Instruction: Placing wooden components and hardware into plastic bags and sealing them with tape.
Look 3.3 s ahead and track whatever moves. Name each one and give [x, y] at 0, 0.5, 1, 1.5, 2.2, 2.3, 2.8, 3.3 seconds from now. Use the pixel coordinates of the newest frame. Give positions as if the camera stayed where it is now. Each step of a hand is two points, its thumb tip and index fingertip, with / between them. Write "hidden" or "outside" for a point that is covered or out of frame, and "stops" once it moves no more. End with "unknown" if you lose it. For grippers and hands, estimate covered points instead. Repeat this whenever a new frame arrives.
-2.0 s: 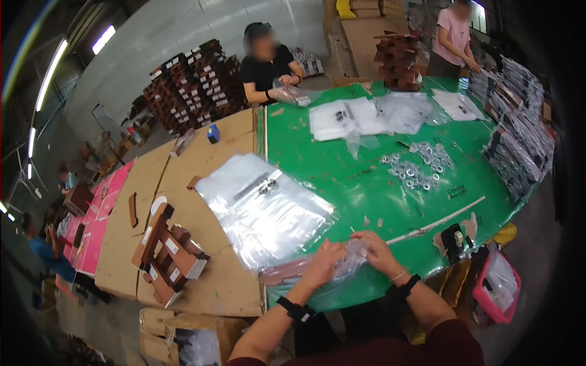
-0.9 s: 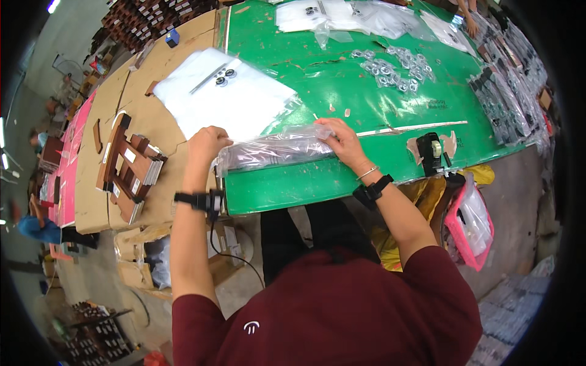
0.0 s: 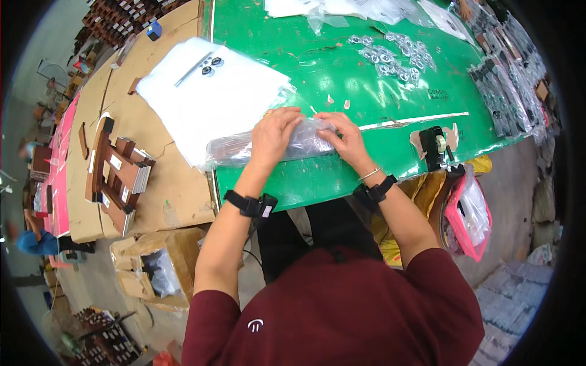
wooden parts in clear plastic bag: [270, 145] [271, 150] [269, 149] [289, 158] [308, 166] stops
left hand: [299, 124]/[302, 117] [298, 122]/[293, 127] [296, 119]/[291, 128] [325, 138]/[319, 135] [334, 159]/[354, 153] [336, 159]/[352, 152] [344, 163]/[348, 150] [345, 163]/[348, 150]
right hand: [320, 136]/[319, 123] [318, 118]/[321, 122] [317, 115]/[322, 122] [347, 130]/[345, 128] [365, 141]/[361, 124] [366, 140]/[363, 123] [431, 160]/[448, 150] [431, 146]/[439, 142]

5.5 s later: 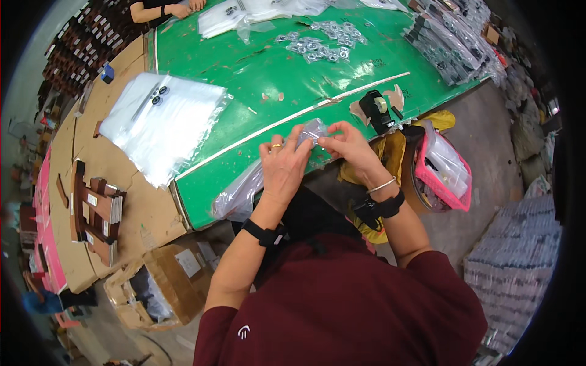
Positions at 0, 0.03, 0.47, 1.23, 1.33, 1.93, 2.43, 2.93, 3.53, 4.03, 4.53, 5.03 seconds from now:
wooden parts in clear plastic bag: [268, 170] [268, 170] [261, 160] [253, 163] [254, 162] [253, 159] [260, 154] [265, 156] [267, 157] [282, 136] [286, 131] [285, 132]
left hand: [306, 153]/[307, 145] [306, 152]/[306, 144] [298, 142]/[290, 124] [265, 226]/[208, 200] [264, 215]/[210, 199] [213, 186]/[210, 171] [218, 182]/[215, 181] [218, 185]/[218, 179] [220, 192]/[222, 184] [250, 184]/[247, 173] stops
right hand: [319, 139]/[327, 132] [319, 139]/[327, 133] [306, 133]/[319, 129] [303, 141]/[278, 114] [302, 140]/[278, 113] [305, 139]/[284, 116] [313, 132]/[296, 113] [319, 129]/[301, 114] [317, 122]/[300, 111] [336, 102]/[322, 89] [388, 121]/[397, 113] [380, 111]/[388, 103]

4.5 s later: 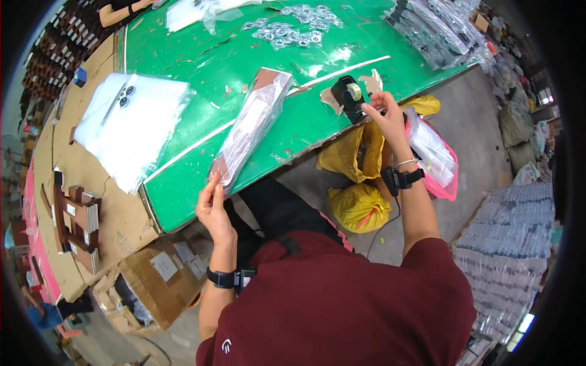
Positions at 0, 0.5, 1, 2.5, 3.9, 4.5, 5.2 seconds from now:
wooden parts in clear plastic bag: [251, 125] [250, 126] [250, 126] [251, 125] [231, 106] [249, 129] [252, 129]
left hand: [220, 186]/[215, 174] [219, 184]/[215, 173] [218, 185]/[215, 174] [232, 178]/[227, 159] [221, 128]/[189, 103] [255, 144]/[245, 112] [258, 148]/[251, 125]
right hand: [363, 108]/[373, 99] [354, 98]/[363, 89] [373, 126]/[369, 123] [238, 166]/[248, 152] [216, 166]/[227, 153] [352, 113]/[367, 100] [377, 124]/[375, 120]

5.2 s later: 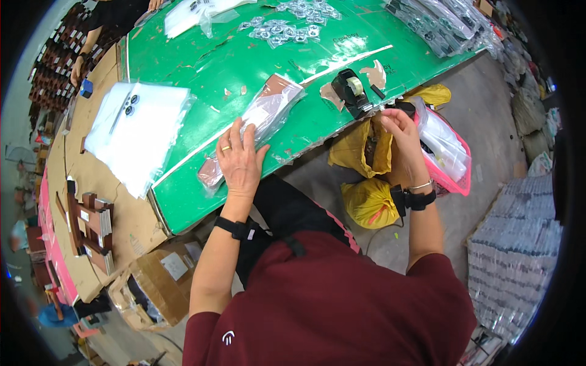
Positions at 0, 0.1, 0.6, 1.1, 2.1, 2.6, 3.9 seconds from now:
wooden parts in clear plastic bag: [254, 130] [253, 130] [254, 125] [249, 127] [269, 137] [259, 131] [225, 147]
left hand: [261, 148]/[252, 126] [263, 147]/[250, 124] [254, 139]/[248, 114] [247, 127]/[237, 119] [269, 134]/[263, 116] [249, 122]/[247, 114] [204, 186]/[186, 134]
right hand: [383, 117]/[381, 113] [379, 121]/[378, 117] [367, 129]/[369, 132] [280, 99]/[281, 101] [275, 120]/[282, 121] [269, 125]/[279, 117] [263, 145]/[221, 122]

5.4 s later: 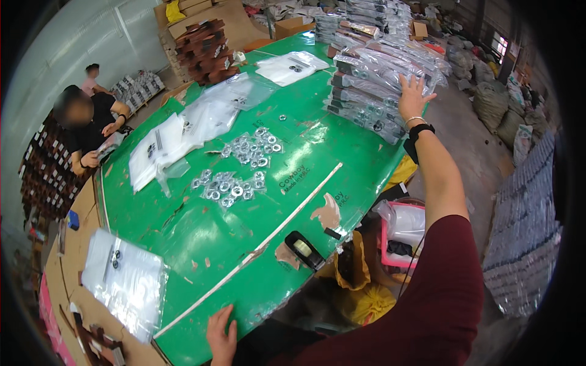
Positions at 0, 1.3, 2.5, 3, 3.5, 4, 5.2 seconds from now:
thin translucent plastic sheet: hidden outside [191, 345] [201, 305] [195, 313] [199, 328] [199, 328]
brown wooden furniture foot: [82, 334] [82, 334] [82, 334] [82, 334] [82, 334] [86, 337] [157, 297]
left hand: [236, 324]/[229, 309] outside [162, 351]/[152, 342] [222, 332]/[194, 313] [215, 328]/[178, 309] [98, 350]/[71, 338] [169, 326]/[154, 305]
right hand: [406, 94]/[401, 76] [201, 362]/[193, 360] [188, 324]/[189, 324] [211, 268]/[217, 265] [212, 310]/[194, 305] [220, 316]/[199, 307] [190, 348]/[172, 301]

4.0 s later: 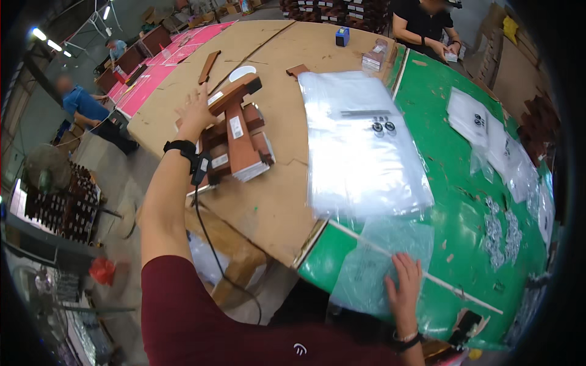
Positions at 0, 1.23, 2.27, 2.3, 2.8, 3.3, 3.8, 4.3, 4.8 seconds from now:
thin translucent plastic sheet: [385, 265] [385, 265] [385, 274] [385, 266] [405, 239] [408, 247] [370, 276] [386, 279] [386, 279]
brown wooden furniture foot: hidden [427, 268] [375, 289] [375, 289] [375, 289] hidden hidden hidden hidden
brown wooden furniture foot: hidden [422, 233] [399, 233] [400, 231] [370, 254] [373, 259] [373, 259] hidden hidden
brown wooden furniture foot: [223, 99] [430, 237] [413, 226] [415, 224] [377, 247] [448, 240] [371, 244] [390, 255] [398, 258]
left hand: [216, 121]/[204, 81] [435, 289]/[433, 248] [374, 259]/[375, 253] [379, 253]/[379, 247] [304, 183]/[302, 171] [405, 234]/[406, 220] [353, 291]/[363, 289] [357, 264]/[395, 243] [360, 258]/[392, 241]
right hand: [388, 281]/[394, 259] [395, 307]/[424, 252] [406, 291]/[430, 254] [408, 293]/[432, 255] [389, 290]/[414, 259] [430, 290]/[461, 268] [384, 289]/[410, 256] [398, 283]/[413, 251] [439, 305]/[453, 293]

